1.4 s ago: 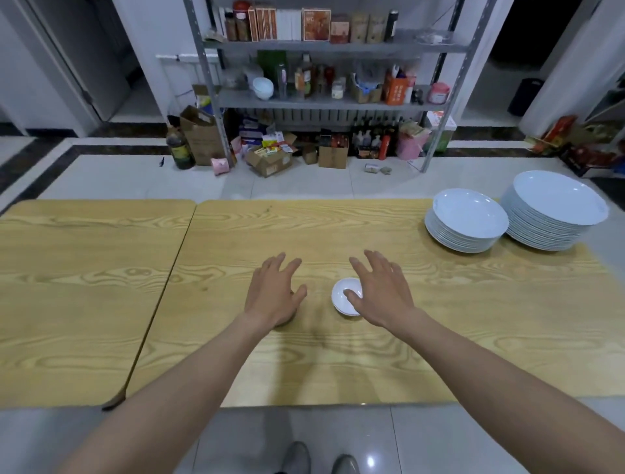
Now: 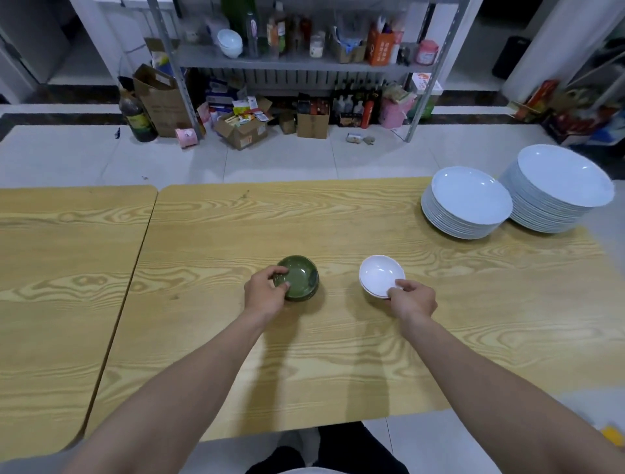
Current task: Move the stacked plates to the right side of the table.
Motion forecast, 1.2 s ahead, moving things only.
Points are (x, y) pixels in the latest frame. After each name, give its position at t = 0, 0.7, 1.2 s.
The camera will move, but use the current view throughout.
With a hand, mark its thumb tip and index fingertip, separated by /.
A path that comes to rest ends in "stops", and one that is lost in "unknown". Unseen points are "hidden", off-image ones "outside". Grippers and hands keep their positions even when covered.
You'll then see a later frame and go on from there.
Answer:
stack of small green dishes: (297, 278) (344, 224) (347, 211)
stack of small white dishes: (382, 276) (407, 226) (396, 212)
left hand: (287, 283)/(288, 269) (337, 228)/(338, 217) (341, 215)/(341, 204)
right hand: (392, 294)/(394, 280) (412, 240)/(416, 231) (401, 224)/(404, 218)

